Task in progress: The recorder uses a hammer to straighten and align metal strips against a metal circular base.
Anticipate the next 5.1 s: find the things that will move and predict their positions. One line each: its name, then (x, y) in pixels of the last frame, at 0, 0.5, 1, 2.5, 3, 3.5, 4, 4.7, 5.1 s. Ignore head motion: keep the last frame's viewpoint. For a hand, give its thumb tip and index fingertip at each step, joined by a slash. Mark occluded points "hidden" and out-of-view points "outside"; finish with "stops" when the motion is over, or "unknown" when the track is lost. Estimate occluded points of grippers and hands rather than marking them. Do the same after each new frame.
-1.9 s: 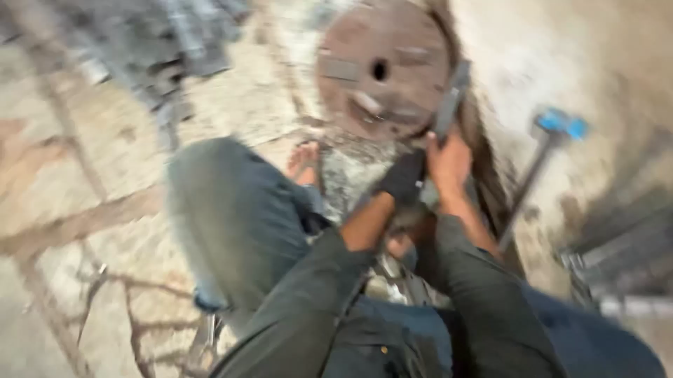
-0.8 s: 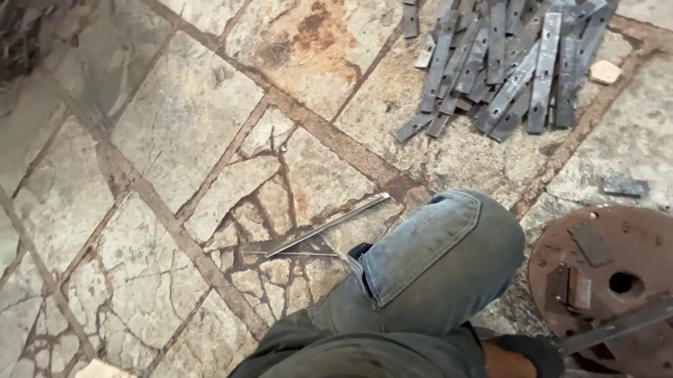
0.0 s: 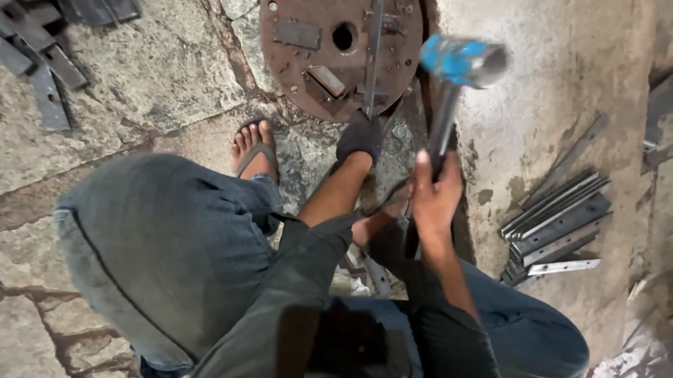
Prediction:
blue-headed hammer: (443, 124) (420, 116) (448, 93) (509, 102) (412, 101) (410, 75) (537, 103) (492, 92) (442, 88)
grey metal strip with holes: (373, 61) (376, 66) (376, 63) (370, 57) (382, 48) (380, 47) (376, 56) (376, 80) (376, 78)
left hand: (377, 114)/(363, 119) (374, 122)/(364, 127) (372, 132)/(361, 138) (377, 112)/(366, 120) (380, 108)/(370, 113) (385, 101)/(371, 109) (374, 123)/(363, 129) (372, 146)/(361, 152) (375, 144)/(364, 149)
right hand: (423, 156)/(427, 159) (408, 132)/(411, 142) (418, 123)/(433, 116) (450, 123)/(455, 117) (388, 134)/(403, 130) (406, 108)/(418, 104) (470, 122)/(464, 117) (448, 126)/(444, 127) (411, 111)/(419, 109)

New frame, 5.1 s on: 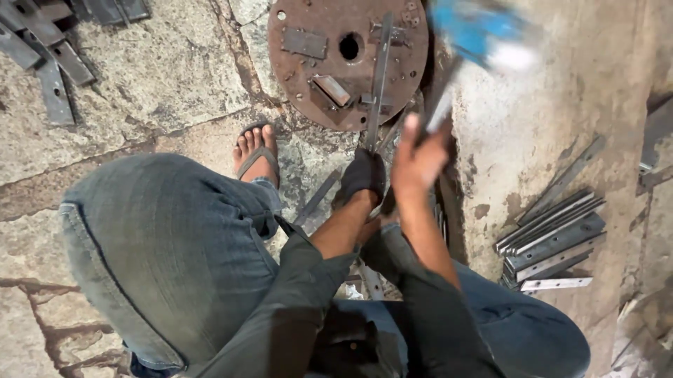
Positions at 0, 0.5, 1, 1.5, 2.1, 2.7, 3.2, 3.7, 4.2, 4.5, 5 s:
blue-headed hammer: (442, 100) (508, 87) (417, 85) (492, 88) (472, 88) (472, 104) (451, 110) (505, 159) (590, 200) stops
grey metal strip with holes: (379, 89) (379, 85) (387, 92) (374, 85) (368, 64) (365, 80) (369, 90) (378, 96) (518, 114) (609, 174) (586, 188)
long rusty straightedge bar: (387, 139) (387, 139) (387, 139) (387, 139) (387, 139) (387, 139) (387, 139) (387, 139) (387, 139) (387, 139) (365, 163)
left hand: (377, 153)/(367, 158) (373, 154)/(362, 159) (374, 150)/(365, 157) (372, 149)/(362, 155) (370, 117)/(361, 126) (362, 140)/(354, 148) (364, 149)/(355, 155) (369, 158)/(359, 162) (467, 184)/(443, 172) (442, 181)/(432, 165) (381, 182)/(368, 173)
right hand: (412, 122)/(420, 120) (462, 122)/(449, 130) (400, 112)/(402, 122) (434, 114)/(422, 124) (426, 116)/(417, 127) (429, 125)/(418, 135) (424, 111)/(413, 125) (484, 171)/(496, 168) (489, 135)/(500, 127) (603, 185)/(584, 176) (556, 222)/(538, 224)

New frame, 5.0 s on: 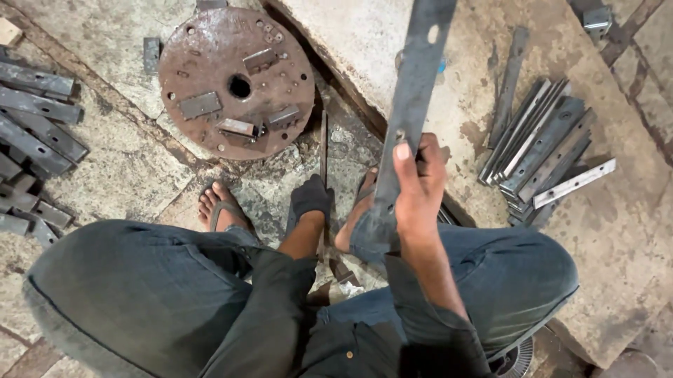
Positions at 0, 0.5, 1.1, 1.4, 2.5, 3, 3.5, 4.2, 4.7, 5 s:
grey metal strip with holes: (410, 105) (411, 104) (409, 114) (407, 114) (407, 116) (407, 118) (405, 117) (405, 116) (414, 114) (410, 121)
long rusty straightedge bar: (324, 178) (337, 165) (369, 114) (368, 115) (368, 120) stops
left hand: (333, 188)/(319, 186) (345, 178)/(335, 171) (385, 105)/(385, 80) (386, 105)/(384, 81) (388, 103)/(385, 79) (388, 105)/(384, 80) (386, 103)/(382, 80) (386, 105)/(383, 81) stops
right hand: (403, 147)/(403, 155) (401, 143)/(402, 152) (404, 137)/(403, 150) (402, 137)/(398, 143) (400, 138)/(393, 138) (401, 140)/(393, 134) (400, 140)/(393, 134) (401, 139)/(395, 131) (417, 136)/(412, 125) (407, 139)/(413, 129)

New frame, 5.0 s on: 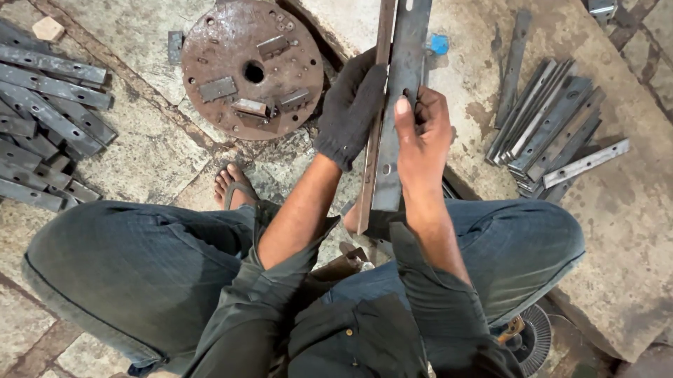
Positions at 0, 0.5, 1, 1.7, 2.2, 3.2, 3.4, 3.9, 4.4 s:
grey metal strip with holes: (404, 86) (407, 85) (407, 86) (407, 86) (412, 89) (407, 103) (406, 101) (405, 103) (398, 105)
long rusty straightedge bar: (377, 101) (381, 102) (380, 104) (381, 104) (381, 99) (393, 109) (393, 109) (393, 111) (386, 113)
left hand: (381, 72)/(379, 50) (383, 73)/(382, 52) (384, 72)/(383, 52) (384, 74)/(383, 53) (381, 70)/(381, 46) (395, 84)/(394, 51) (396, 84)/(395, 52) (396, 85)/(398, 56) (386, 86)/(386, 58)
right hand: (401, 103)/(408, 95) (402, 101)/(409, 94) (403, 101)/(410, 93) (404, 103)/(411, 93) (413, 100)/(404, 90) (414, 104)/(403, 119) (412, 105)/(402, 122) stops

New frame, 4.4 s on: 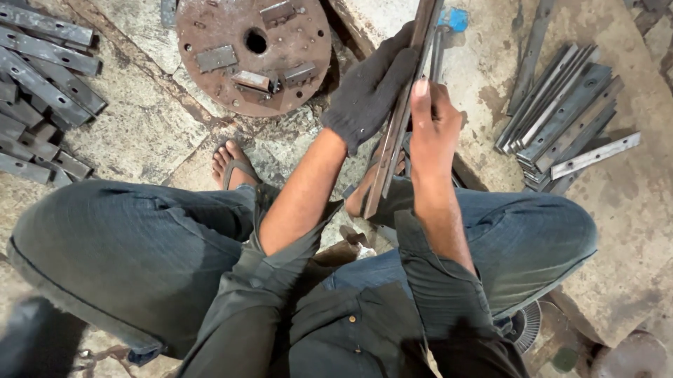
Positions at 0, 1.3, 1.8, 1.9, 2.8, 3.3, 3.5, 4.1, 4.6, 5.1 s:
blue-headed hammer: (439, 57) (437, 49) (435, 10) (429, 22) (413, 29) (442, 7) (429, 14) (410, 53) (411, 16) outside
grey metal strip with holes: (416, 80) (393, 61) (406, 39) (408, 47) (396, 57) (400, 53) (405, 45) (413, 40) (399, 41) (400, 42)
long rusty straightedge bar: (405, 89) (323, 119) stops
left hand: (408, 58)/(408, 24) (376, 87)/(370, 90) (401, 47)/(398, 67) (403, 52)/(395, 69) (383, 86)/(378, 102) (378, 94)/(374, 105) (387, 79)/(386, 93) (399, 60)/(392, 73) (384, 77)/(379, 95) (378, 83)/(377, 105)
right hand: (421, 86)/(412, 99) (434, 90)/(453, 87) (431, 71)/(432, 78) (425, 75)/(431, 81) (425, 49)/(422, 71) (442, 35)/(435, 60) (438, 33)/(435, 60) (408, 77)/(412, 96) (415, 41)/(413, 72) (426, 14)/(422, 46)

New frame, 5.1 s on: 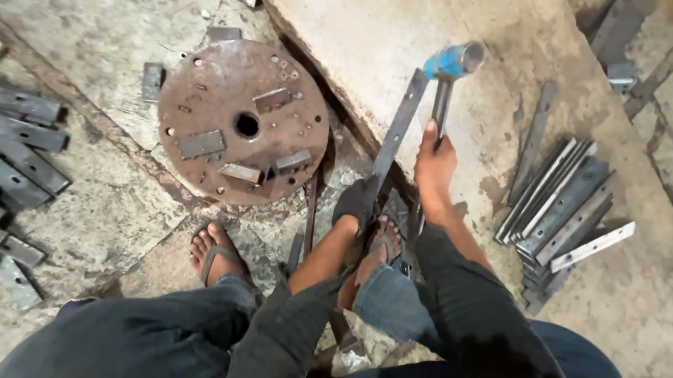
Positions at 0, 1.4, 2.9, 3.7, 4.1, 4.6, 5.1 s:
blue-headed hammer: (440, 113) (448, 154) (485, 224) stops
grey metal strip with holes: (397, 134) (393, 131) (402, 208) (437, 186) (450, 181) (442, 198) (440, 193)
long rusty straightedge bar: (310, 223) (310, 223) (330, 214) (440, 220) (458, 225) (445, 236) (441, 229)
left hand: (376, 176)/(371, 191) (370, 181)/(361, 186) (332, 215)/(321, 212) (428, 218)/(422, 171) (443, 224)/(437, 168) (442, 215)/(439, 166) (440, 212)/(435, 163)
right hand: (430, 122)/(422, 146) (440, 172)/(455, 169) (408, 226)/(390, 206) (432, 209)/(422, 195) (455, 208)/(441, 186) (459, 209)/(441, 192) (454, 206)/(437, 190)

